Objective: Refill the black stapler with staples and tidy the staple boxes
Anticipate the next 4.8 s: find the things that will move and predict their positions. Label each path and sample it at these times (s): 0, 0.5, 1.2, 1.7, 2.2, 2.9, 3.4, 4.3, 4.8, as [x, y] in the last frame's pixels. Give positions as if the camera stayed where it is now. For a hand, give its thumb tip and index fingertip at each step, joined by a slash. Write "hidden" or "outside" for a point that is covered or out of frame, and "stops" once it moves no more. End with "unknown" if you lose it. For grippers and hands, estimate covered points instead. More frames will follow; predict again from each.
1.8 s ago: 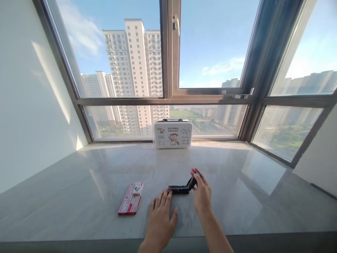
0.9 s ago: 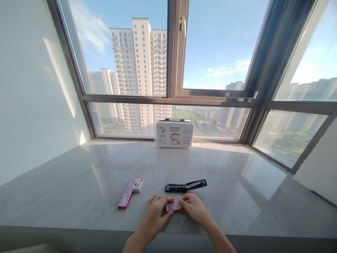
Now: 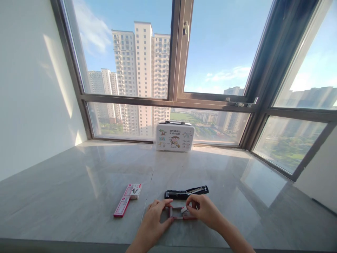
red staple box: [177, 212] [185, 216] [181, 214] stops
left hand: [171, 220]/[173, 201] [176, 209]/[178, 209] [171, 198]/[169, 194] [171, 198]/[169, 194] [171, 198]/[169, 196] [171, 198]/[168, 196] [170, 199]/[167, 195] [171, 199]/[168, 195] [167, 194]/[168, 193]
right hand: [189, 208]/[187, 209] [189, 219]/[188, 208] [171, 192]/[170, 191] [171, 193]/[170, 194] [173, 194]/[172, 197] [172, 196]/[172, 201] [171, 194]/[168, 194] [174, 195]/[171, 195] [175, 191]/[177, 195]

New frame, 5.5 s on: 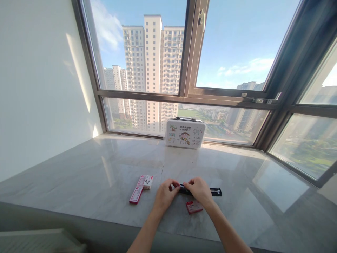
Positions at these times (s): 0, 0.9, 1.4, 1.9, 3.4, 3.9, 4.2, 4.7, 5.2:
left hand: [179, 188]/[180, 186] [180, 187]/[180, 187] [180, 188]/[180, 186] [180, 188]/[180, 187] [182, 188]/[182, 187] [182, 189]/[181, 187] [182, 195]/[181, 188] [183, 196]/[180, 189] [184, 197]/[182, 189]
right hand: [185, 183]/[188, 189] [185, 182]/[189, 189] [185, 184]/[187, 191] [185, 184]/[187, 190] [184, 188]/[182, 187] [184, 187]/[183, 187] [184, 192]/[183, 189] [189, 195]/[188, 193] [214, 191]/[210, 189]

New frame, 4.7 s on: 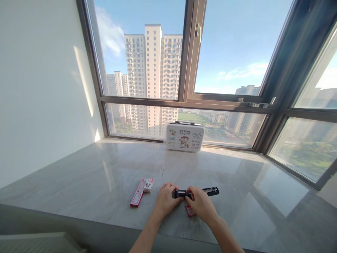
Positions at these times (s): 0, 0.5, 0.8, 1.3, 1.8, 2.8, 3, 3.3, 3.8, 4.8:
black stapler: [195, 193] [197, 194] [187, 192] [209, 198] [200, 205] [196, 201] stops
pink and white staple box: [136, 198] [136, 198] [136, 198] [136, 198] [136, 198] [170, 205] [189, 206] [189, 206] [189, 206] [190, 211]
pink and white staple box: [142, 184] [142, 184] [142, 184] [142, 184] [142, 184] [142, 184] [142, 184] [146, 193] [156, 212] [190, 203]
left hand: [183, 198]/[180, 191] [184, 199]/[182, 191] [184, 198]/[181, 192] [193, 222]/[210, 216] [189, 220]/[190, 195] [170, 213]/[172, 198] [193, 220]/[194, 197] [153, 180]/[157, 175] [155, 219]/[155, 208] [157, 180]/[150, 189]
right hand: [188, 197]/[187, 195] [212, 193]/[209, 192] [186, 192]/[189, 190] [205, 191]/[208, 197] [202, 199]/[197, 204] [197, 199]/[196, 199] [197, 199]/[196, 199] [197, 198]/[196, 199] [196, 198]/[195, 200] [192, 215]/[198, 197]

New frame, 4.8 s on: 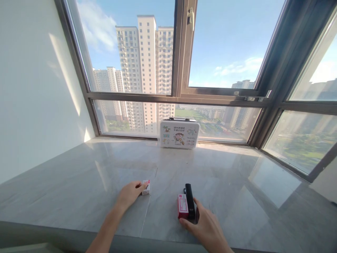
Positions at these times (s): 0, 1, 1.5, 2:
black stapler: [190, 201] [205, 198] [227, 199] [256, 202]
red staple box: [183, 217] [202, 211] [224, 211] [252, 213]
pink and white staple box: [183, 213] [198, 209] [221, 208] [249, 211]
pink and white staple box: [183, 204] [199, 201] [222, 201] [251, 206]
small white staple box: [146, 187] [191, 188] [213, 188] [239, 192]
left hand: [148, 181]/[140, 192] [194, 184]/[188, 197] [219, 186]/[217, 203] [237, 181]/[237, 198]
right hand: [184, 218]/[191, 198] [203, 215]/[200, 202] [226, 216]/[223, 209] [265, 224]/[262, 207]

